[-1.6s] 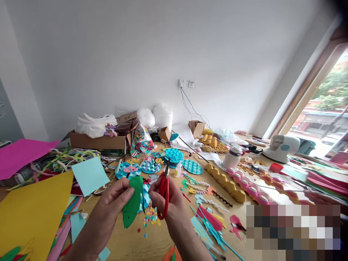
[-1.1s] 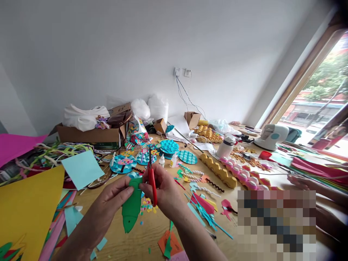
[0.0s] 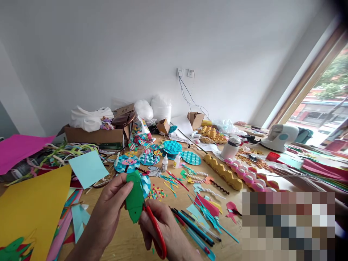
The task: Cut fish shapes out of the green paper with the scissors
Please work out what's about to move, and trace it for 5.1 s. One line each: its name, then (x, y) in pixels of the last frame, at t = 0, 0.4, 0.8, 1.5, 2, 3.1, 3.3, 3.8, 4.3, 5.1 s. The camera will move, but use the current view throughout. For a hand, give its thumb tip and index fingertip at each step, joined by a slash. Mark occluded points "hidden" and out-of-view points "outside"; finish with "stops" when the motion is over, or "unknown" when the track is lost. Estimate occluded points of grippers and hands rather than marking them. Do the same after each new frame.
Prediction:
red-handled scissors: (152, 220) (154, 220) (156, 222) (158, 224) (160, 226) (160, 228) (160, 228) (159, 228) (159, 228) (158, 224)
green paper fish: (134, 196) (138, 200) (143, 201) (146, 202) (148, 203) (149, 203) (149, 203) (149, 204) (149, 206) (145, 210)
left hand: (139, 181)/(137, 186) (142, 183)/(139, 193) (143, 186)/(141, 193) (147, 188)/(144, 195) (148, 188)/(146, 195) (149, 189)/(146, 194) (148, 189)/(146, 190) (149, 190)/(147, 191) (149, 190)/(148, 196) (150, 191)/(147, 197)
right hand: (135, 209)/(140, 225) (137, 205)/(141, 223) (135, 206)/(140, 224) (140, 205)/(133, 225) (144, 206)/(137, 225) (150, 212)/(136, 227) (153, 213)/(137, 228) (148, 209)/(136, 225) (144, 208)/(135, 226) (145, 206)/(145, 223)

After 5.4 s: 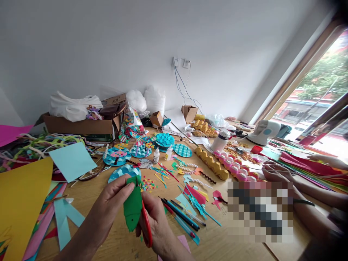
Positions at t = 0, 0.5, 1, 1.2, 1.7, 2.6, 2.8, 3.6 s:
green paper fish: (133, 204) (126, 205) (121, 203) (120, 202) (117, 204) (113, 205) stops
left hand: (138, 183)/(134, 190) (135, 180)/(130, 192) (133, 180)/(125, 193) (134, 181)/(126, 194) (131, 184)/(127, 189) (129, 186)/(129, 191) (130, 186)/(130, 191) (132, 188)/(128, 195)
right hand: (129, 199)/(131, 217) (127, 201)/(136, 217) (124, 205)/(135, 218) (125, 206)/(135, 218) (125, 207)/(134, 219) (122, 211)/(134, 221) (123, 211)/(133, 222) (132, 209)/(133, 223)

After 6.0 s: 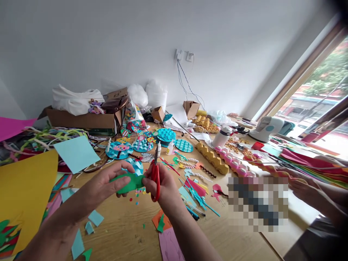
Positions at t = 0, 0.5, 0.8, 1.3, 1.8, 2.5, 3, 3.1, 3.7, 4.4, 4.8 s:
red-handled scissors: (156, 174) (155, 173) (155, 185) (138, 205) (143, 199) (145, 200) (145, 200) (145, 200) (146, 200) (146, 202) (145, 203)
green paper fish: (129, 183) (121, 177) (115, 174) (108, 172) (117, 178) (120, 178) (120, 178) (121, 178) (122, 178) (121, 176) (119, 175)
left hand: (132, 176)/(133, 177) (142, 174)/(135, 189) (135, 170)/(130, 184) (130, 169)/(126, 174) (136, 173)/(135, 182) (137, 174)/(136, 180) (139, 174)/(137, 180) (139, 174)/(138, 180) (139, 174)/(139, 179) (139, 174)/(139, 181) (137, 176)/(137, 184)
right hand: (140, 180)/(148, 176) (139, 176)/(147, 173) (142, 177)/(146, 186) (126, 201)/(133, 213) (132, 190)/(135, 203) (135, 189)/(135, 200) (138, 194)/(138, 202) (138, 195)/(140, 204) (138, 195)/(143, 206) (136, 195)/(143, 208) (134, 198)/(142, 211)

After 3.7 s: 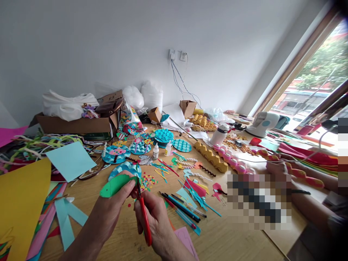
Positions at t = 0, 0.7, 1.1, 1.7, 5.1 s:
red-handled scissors: (142, 207) (143, 209) (141, 210) (140, 215) hidden
green paper fish: (116, 186) (114, 183) (112, 183) (109, 183) hidden
left hand: (134, 180)/(134, 185) (134, 180)/(134, 187) (132, 182)/(132, 190) (127, 186)/(128, 193) unknown
right hand: (134, 201)/(140, 213) (132, 202)/(140, 216) (130, 205)/(139, 219) (126, 210)/(138, 225) unknown

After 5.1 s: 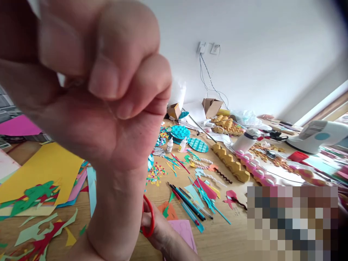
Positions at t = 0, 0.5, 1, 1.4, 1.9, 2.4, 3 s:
thin green paper offcut: hidden (135, 191) (136, 197) (120, 205) (99, 215) stops

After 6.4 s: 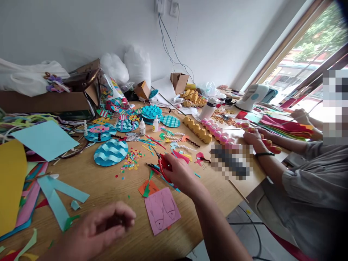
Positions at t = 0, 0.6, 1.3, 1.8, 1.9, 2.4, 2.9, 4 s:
red-handled scissors: (163, 164) (164, 186) (162, 191) (163, 191) (161, 191) (172, 189) (163, 197) (176, 173)
pink paper with fish drawings: (162, 211) (162, 211) (162, 211) (162, 211) (162, 211) (162, 211) (155, 215) (135, 170)
tapered green paper scrap: (147, 190) (146, 191) (136, 181) (92, 219) (81, 228) hidden hidden hidden
left hand: (124, 224)/(130, 218) (143, 196)/(149, 187) (134, 181)/(136, 187) unknown
right hand: (160, 167)/(162, 168) (168, 193)/(164, 189) (167, 196)/(163, 194) (165, 196)/(163, 194) (166, 196)/(163, 194) (173, 192)/(172, 193) (168, 207)/(162, 195) (164, 178)/(164, 176)

